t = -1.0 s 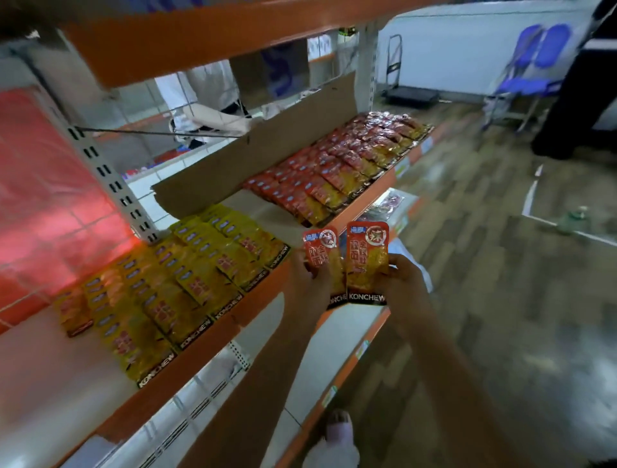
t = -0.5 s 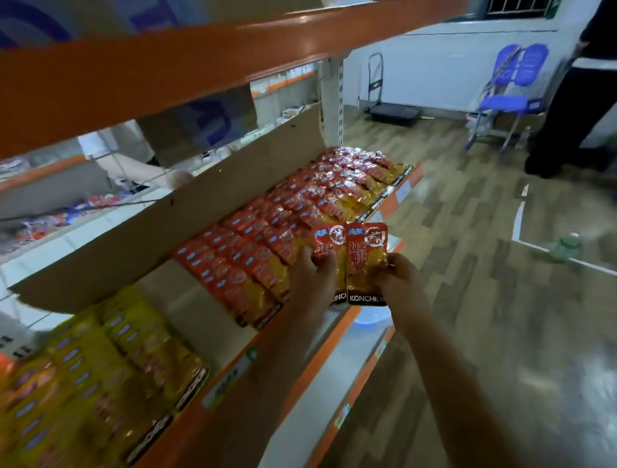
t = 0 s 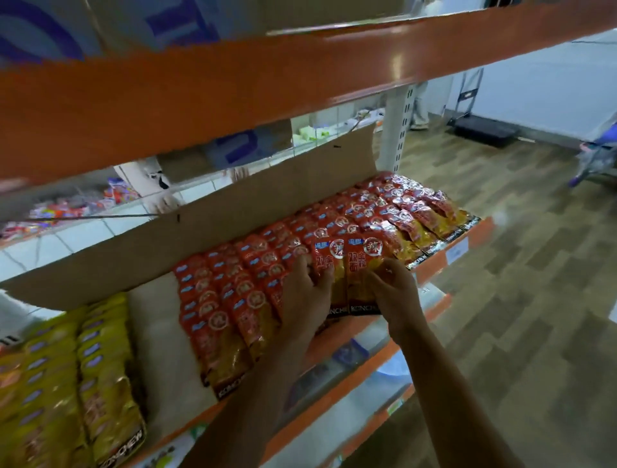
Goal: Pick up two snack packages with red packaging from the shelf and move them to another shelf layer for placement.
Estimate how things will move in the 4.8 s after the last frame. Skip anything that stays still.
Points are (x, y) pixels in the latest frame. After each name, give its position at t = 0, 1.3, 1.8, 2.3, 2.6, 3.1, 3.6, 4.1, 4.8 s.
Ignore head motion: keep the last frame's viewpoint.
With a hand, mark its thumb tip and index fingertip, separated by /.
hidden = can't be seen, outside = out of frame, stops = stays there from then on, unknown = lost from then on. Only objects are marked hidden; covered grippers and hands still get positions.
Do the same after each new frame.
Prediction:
red KONCHEW snack packet: (331, 274) (238, 321) (241, 325) (244, 330) stops
red KONCHEW snack packet: (364, 273) hidden hidden (311, 293) stops
left hand: (330, 261)/(315, 254) (267, 314)/(198, 320) unknown

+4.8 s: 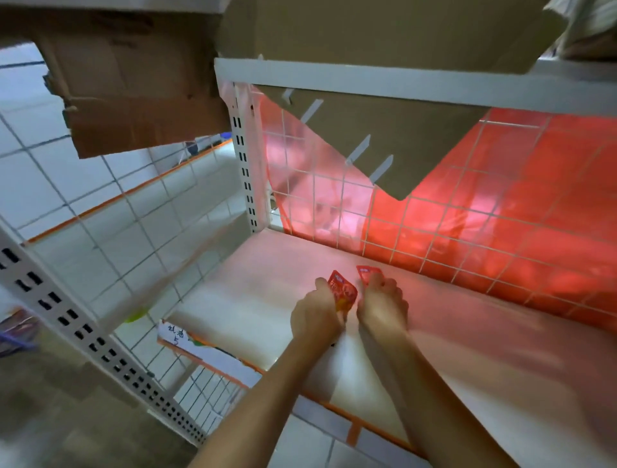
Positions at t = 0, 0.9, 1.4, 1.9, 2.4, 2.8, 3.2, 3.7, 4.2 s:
red KONCHEW snack packet: (342, 293) outside outside hidden hidden hidden hidden hidden hidden
red KONCHEW snack packet: (369, 278) outside hidden hidden hidden hidden hidden hidden hidden
left hand: (347, 303)/(325, 289) outside unknown
right hand: (370, 290)/(378, 272) outside unknown

